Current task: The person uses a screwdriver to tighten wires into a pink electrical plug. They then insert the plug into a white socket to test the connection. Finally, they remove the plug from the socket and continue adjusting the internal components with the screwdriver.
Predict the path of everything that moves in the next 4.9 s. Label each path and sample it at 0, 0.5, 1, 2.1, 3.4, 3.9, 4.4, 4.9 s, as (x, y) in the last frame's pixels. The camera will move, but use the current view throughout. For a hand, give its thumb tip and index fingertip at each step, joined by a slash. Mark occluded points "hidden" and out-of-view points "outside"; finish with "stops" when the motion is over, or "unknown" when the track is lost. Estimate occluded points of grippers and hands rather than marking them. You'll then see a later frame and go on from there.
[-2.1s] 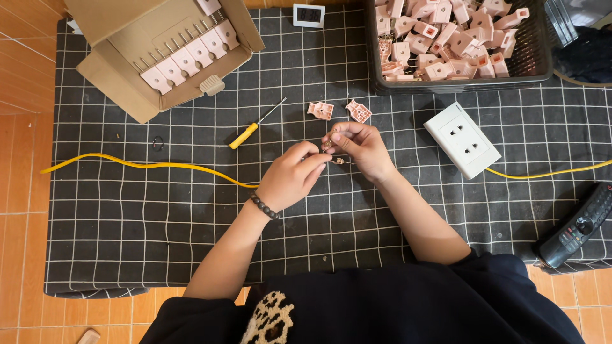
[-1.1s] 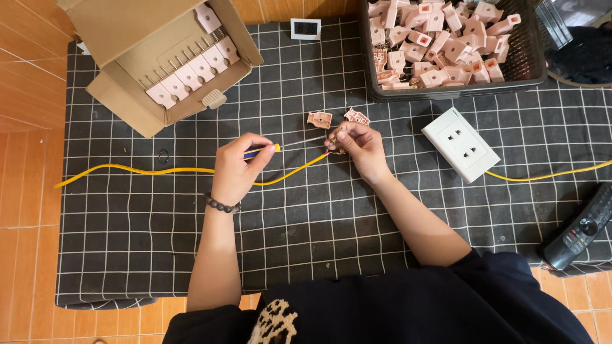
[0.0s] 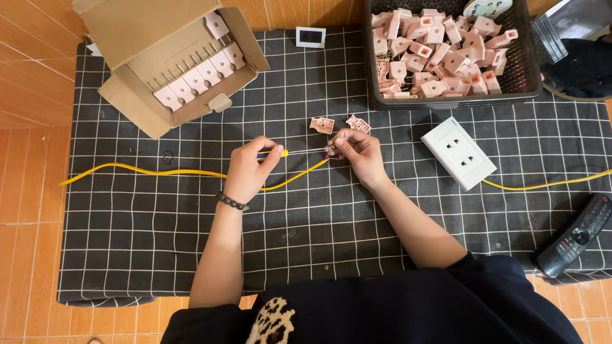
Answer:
left hand: (281, 147)/(278, 150) (280, 148)/(279, 149) (287, 151)/(284, 145) (288, 157)/(293, 144) (287, 153)/(288, 144) (289, 152)/(292, 144) (283, 149)/(284, 148) (284, 156)/(288, 146)

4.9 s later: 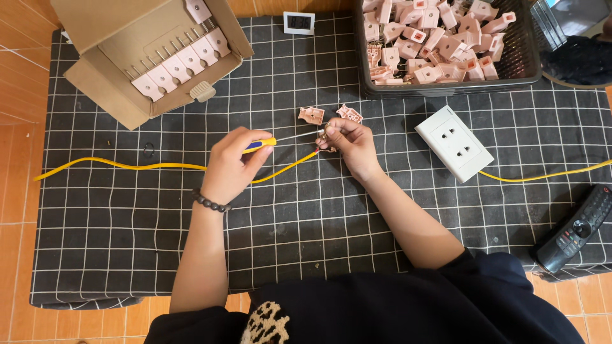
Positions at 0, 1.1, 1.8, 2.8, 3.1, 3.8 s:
yellow and blue screwdriver: (273, 141) (295, 159) (268, 147) (269, 150) (272, 148) (268, 145)
yellow cable with metal prongs: (183, 165) (175, 178) (175, 164) stops
left hand: (269, 148)/(273, 137) (293, 162)/(295, 156) (267, 150)/(266, 144) (263, 142)/(264, 129) (274, 149)/(274, 130) (265, 146)/(273, 137)
right hand: (327, 127)/(325, 128) (306, 148)/(306, 147) (327, 131)/(323, 130) (323, 134)/(322, 133) (323, 133)/(322, 133) (318, 133)/(317, 135)

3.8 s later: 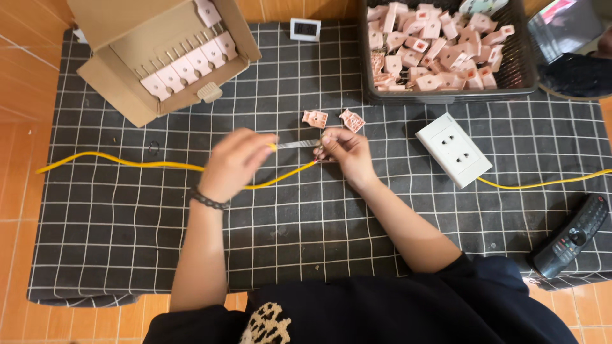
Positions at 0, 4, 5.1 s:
yellow and blue screwdriver: (274, 146) (238, 137) (238, 137)
yellow cable with metal prongs: (182, 165) (169, 168) (189, 176)
left hand: (269, 148)/(278, 139) (294, 150)/(289, 151) (322, 136)/(331, 138)
right hand: (321, 136)/(320, 138) outside/(422, 334) (345, 131)/(346, 111)

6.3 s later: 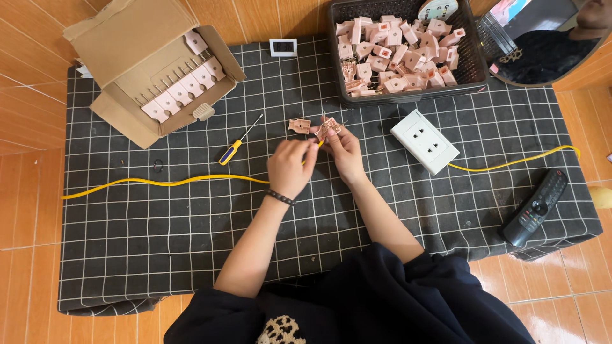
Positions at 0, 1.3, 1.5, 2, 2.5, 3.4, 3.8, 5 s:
yellow cable with metal prongs: (204, 178) (194, 188) (193, 190) (191, 193) (190, 192) (189, 192) (190, 192) (203, 179)
pink plug shell half: (328, 129) (308, 150) (308, 150) (306, 158) (304, 159) (307, 154) (305, 154) (325, 134)
left hand: (314, 145)/(313, 146) (294, 143)/(302, 138) (294, 144)/(305, 140) (298, 150)/(311, 146) (297, 150)/(304, 146) (303, 146)/(306, 142) (303, 143)/(303, 144) (320, 153)/(314, 162)
right hand: (329, 129)/(321, 117) (307, 151)/(297, 149) (306, 153)/(297, 149) (301, 163)/(299, 167) (300, 171)/(295, 155) (300, 156)/(297, 149) (300, 157)/(295, 149) (328, 127)/(321, 125)

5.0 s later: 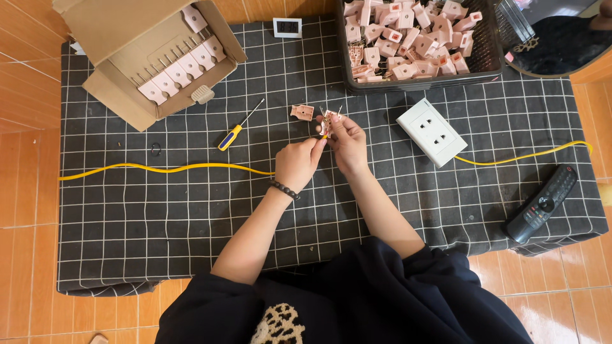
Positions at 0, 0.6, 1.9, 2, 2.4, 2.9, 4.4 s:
yellow cable with metal prongs: (203, 165) (198, 177) (194, 186) (194, 186) (194, 188) (193, 190) (201, 172)
pink plug shell half: (330, 122) (315, 136) (304, 155) (304, 155) (303, 157) (304, 159) (329, 126)
left hand: (324, 142)/(318, 151) (300, 129)/(306, 113) (297, 139)/(300, 141) (297, 139)/(300, 141) (296, 141)/(299, 143) (297, 145)/(299, 146) (325, 139)/(329, 146)
right hand: (333, 115)/(326, 113) (314, 126)/(307, 125) (302, 146)/(293, 149) (303, 147)/(293, 150) (302, 149)/(292, 152) (301, 156)/(293, 155) (330, 121)/(323, 122)

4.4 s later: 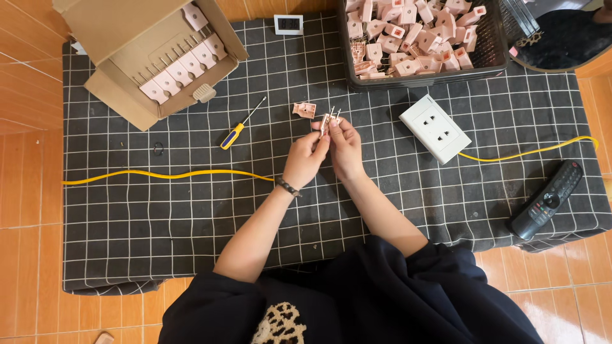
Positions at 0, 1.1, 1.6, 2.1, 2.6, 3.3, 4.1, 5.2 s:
pink plug shell half: (304, 110) (300, 119) (302, 127) (291, 124) (289, 132) (314, 128) (315, 131) (323, 128)
left hand: (326, 137)/(330, 144) (300, 127)/(300, 125) (305, 138)/(303, 124) (288, 120)/(285, 110) (294, 141)/(295, 122) (319, 141)/(317, 123) (317, 142)/(319, 129) (321, 141)/(326, 125)
right hand: (331, 119)/(324, 120) (331, 116)/(327, 108) (329, 118)/(337, 100) (331, 117)/(342, 100) (330, 117)/(345, 97) (320, 127)/(336, 98) (315, 140)/(335, 94) (316, 132)/(328, 98)

